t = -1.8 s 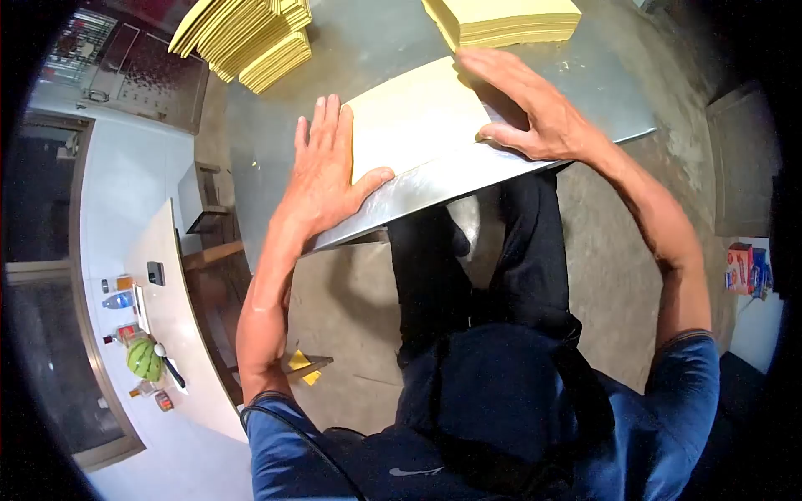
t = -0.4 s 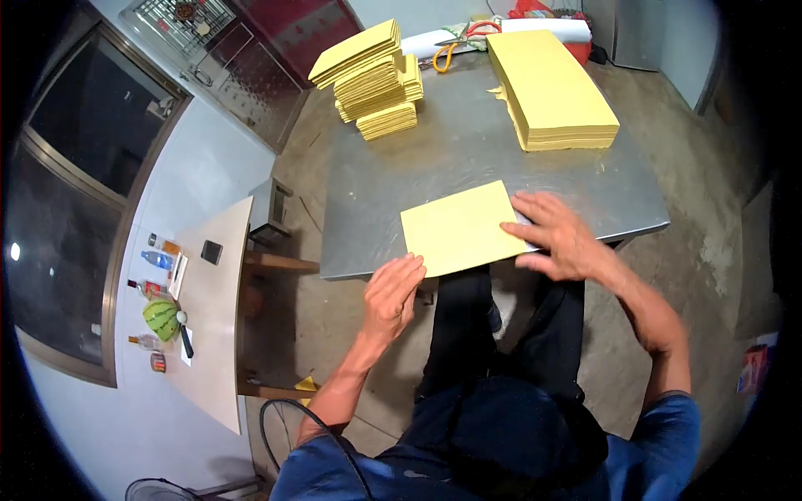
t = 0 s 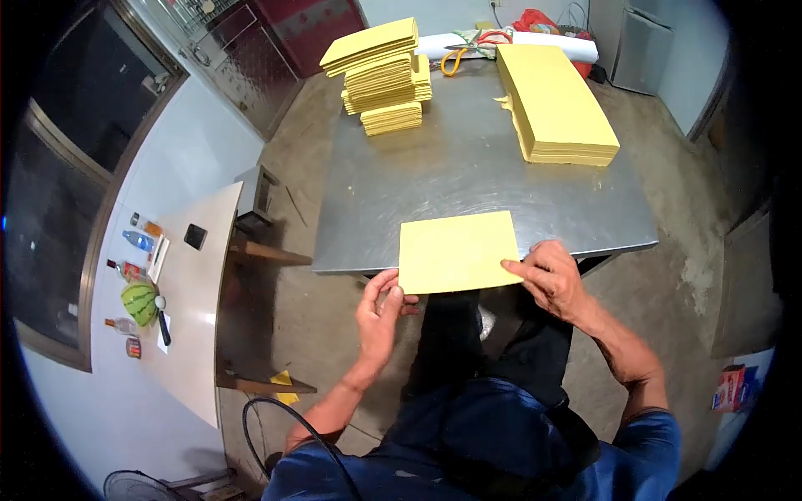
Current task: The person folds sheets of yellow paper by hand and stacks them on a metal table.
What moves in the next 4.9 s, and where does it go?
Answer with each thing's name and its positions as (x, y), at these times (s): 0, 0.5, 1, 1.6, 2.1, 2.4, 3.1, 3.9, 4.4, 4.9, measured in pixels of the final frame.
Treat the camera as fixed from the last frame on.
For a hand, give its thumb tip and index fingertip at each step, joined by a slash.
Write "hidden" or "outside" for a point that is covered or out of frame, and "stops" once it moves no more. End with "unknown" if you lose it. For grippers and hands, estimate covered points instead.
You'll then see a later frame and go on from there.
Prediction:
folded yellow paper: (459, 252) (433, 202) (353, 8) (366, 35) stops
yellow paper sheet: (559, 93) (559, 93) (559, 93) (559, 93) (559, 93) (559, 93) (559, 93) (559, 93) (559, 93) (553, 119)
left hand: (400, 289)/(392, 268) (376, 250)/(367, 215) (313, 32)/(308, 19) (330, 59)/(328, 49) (333, 61)/(331, 53) (331, 60)/(330, 52) (336, 61)/(333, 53) (465, 150)/(472, 138) (524, 150)/(524, 138) (523, 151)/(523, 140)
right hand: (521, 275)/(507, 265) (506, 250)/(498, 218) (397, 5)/outside (402, 33)/(401, 27) (405, 40)/(406, 30) (411, 40)/(412, 33) (411, 40)/(410, 35) (542, 147)/(537, 105) (560, 147)/(551, 114) (564, 141)/(556, 120)

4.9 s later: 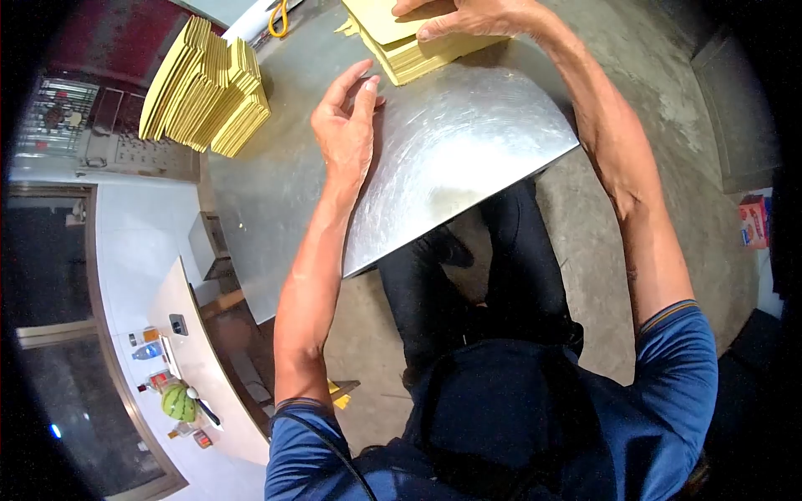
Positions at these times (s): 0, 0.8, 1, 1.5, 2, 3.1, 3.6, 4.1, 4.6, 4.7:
yellow paper sheet: (391, 18) (408, 18) (402, 19) (399, 14) (398, 8) (390, 7) (391, 10) (394, 9) (393, 3) (393, 1)
left hand: (374, 81)/(371, 65) (379, 33)/(382, 23) (379, 35)/(382, 24) (378, 36)/(383, 24) (379, 37)/(384, 27) (379, 30)/(379, 26) (379, 24)/(372, 17) (376, 28)/(375, 20) (383, 38)/(384, 30) (383, 36)/(384, 29)
right hand: (426, 36)/(402, 14) (422, 44)/(395, 24) (430, 49)/(405, 29) (433, 47)/(405, 27) (419, 29)/(411, 22) (424, 47)/(395, 12) (419, 55)/(400, 32) (415, 45)/(407, 31) (415, 31)/(418, 22) (414, 31)/(418, 23)

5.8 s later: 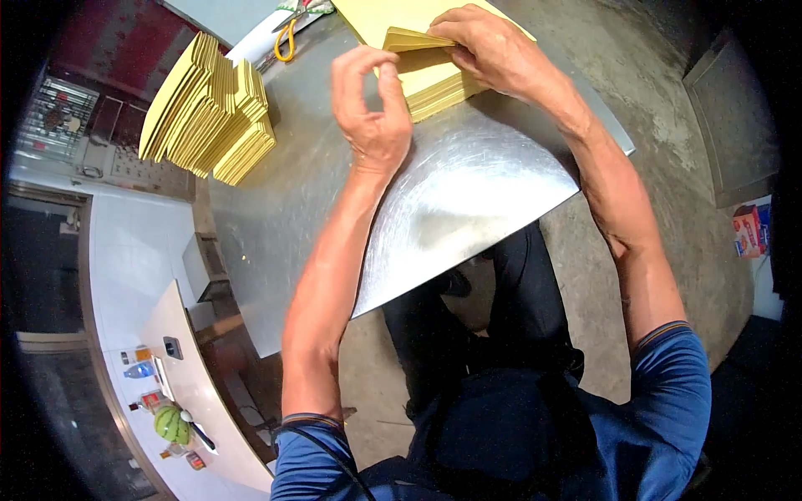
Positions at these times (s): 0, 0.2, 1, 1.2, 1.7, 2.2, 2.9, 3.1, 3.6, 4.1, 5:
yellow paper sheet: (414, 18) (406, 3) (313, 57) (330, 142) (364, 239) (352, 250) (329, 217) (325, 217) (326, 215) (326, 215) (333, 215)
left hand: (382, 62)/(388, 55) (438, 90)/(437, 61) (297, 189)/(301, 165) (335, 272)/(285, 233) (341, 330)/(355, 318) (354, 329)/(341, 310) (331, 291)/(308, 267) (325, 283)/(307, 263) (313, 275)/(307, 261) stops
right hand: (445, 45)/(431, 30) (461, 14)/outside (411, 135)/(397, 120) (407, 214)/(409, 206) (478, 304)/(418, 275) (457, 285)/(433, 278) (396, 244)/(398, 172) (395, 239)/(388, 173) (390, 244)/(382, 195) (392, 243)/(382, 199) (412, 302)/(377, 270)

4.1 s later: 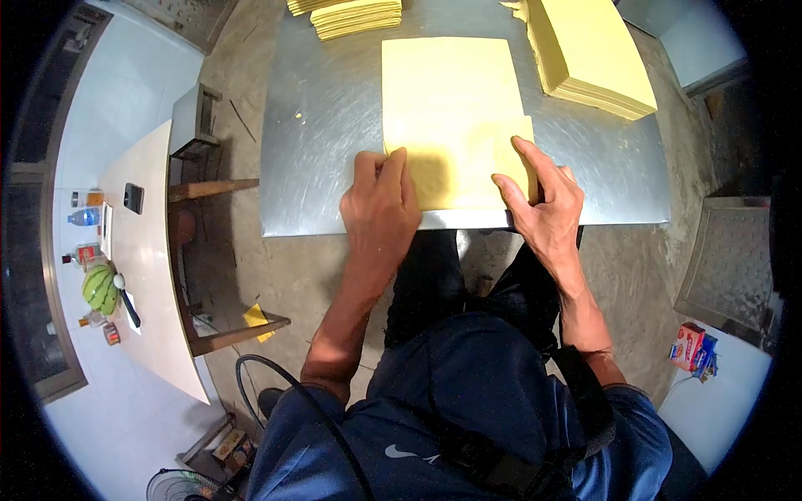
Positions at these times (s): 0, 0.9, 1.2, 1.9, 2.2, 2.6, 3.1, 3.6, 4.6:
yellow paper sheet: (454, 123) (462, 126) (460, 123) (460, 126) (464, 126) (469, 178) (471, 208) (466, 160) (459, 151)
left hand: (401, 169)/(404, 153) (403, 168)/(409, 152) (401, 172)/(404, 150) (418, 248)/(414, 191) (410, 231)/(414, 193) (395, 259)/(415, 238) (411, 254)/(415, 231) (405, 204)/(380, 157) (414, 165)/(397, 140)
right hand: (498, 182)/(517, 142) (483, 243)/(481, 200) (510, 240)/(508, 198) (518, 236)/(507, 198) (530, 242)/(529, 206) (535, 248)/(516, 225) (524, 256)/(524, 222) (523, 203)/(532, 172) (522, 171)/(532, 154)

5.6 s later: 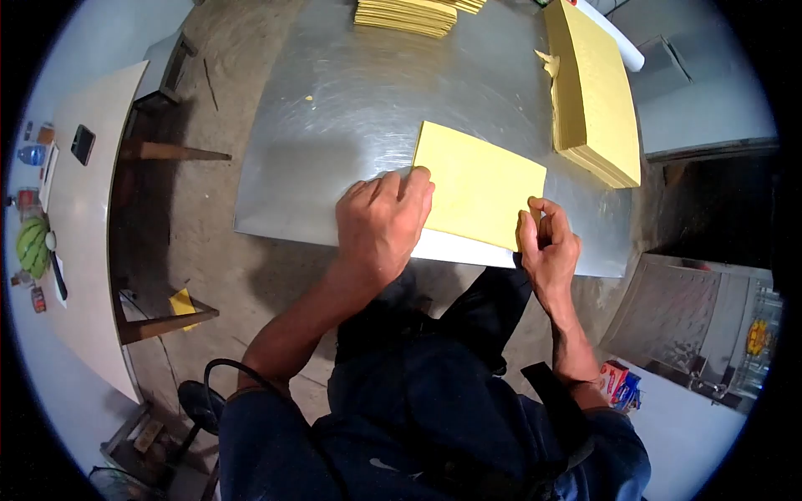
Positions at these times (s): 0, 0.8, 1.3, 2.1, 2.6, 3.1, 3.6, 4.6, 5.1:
yellow paper sheet: (476, 185) (487, 191) (496, 193) (491, 182) (482, 206) (478, 192) stops
left hand: (425, 190)/(422, 178) (420, 190)/(440, 168) (457, 208)/(467, 170) (422, 269)/(432, 216) (488, 225)/(500, 179) (425, 227)/(433, 132) (423, 232)/(440, 130) (516, 241)/(537, 157) (445, 226)/(456, 128)
right hand: (524, 217)/(534, 205) (451, 283)/(468, 240) (506, 277)/(519, 250) (432, 254)/(449, 195) (505, 208)/(525, 164) (501, 235)/(524, 166) (455, 234)/(470, 145) (522, 255)/(544, 171) (498, 245)/(518, 162)

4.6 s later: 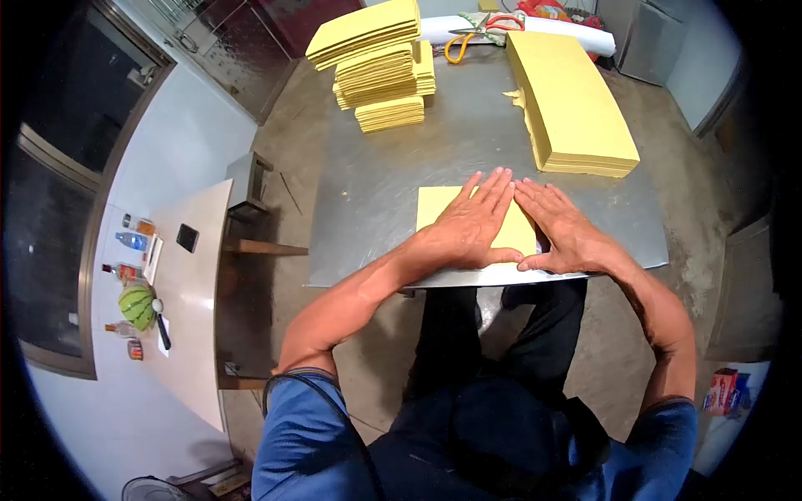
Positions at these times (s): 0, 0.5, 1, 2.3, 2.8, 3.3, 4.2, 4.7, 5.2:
left hand: (516, 258)/(511, 182) (452, 260)/(439, 185) (451, 260)/(440, 185) (454, 254)/(442, 190) (512, 254)/(508, 188) (433, 264)/(430, 191) (421, 268)/(426, 191) (479, 229)/(474, 183) (442, 230)/(433, 187)
right hand: (524, 268)/(518, 190) (498, 265)/(493, 192) (524, 263)/(519, 190) (510, 260)/(503, 190) (524, 265)/(518, 190) (505, 261)/(495, 189) unknown

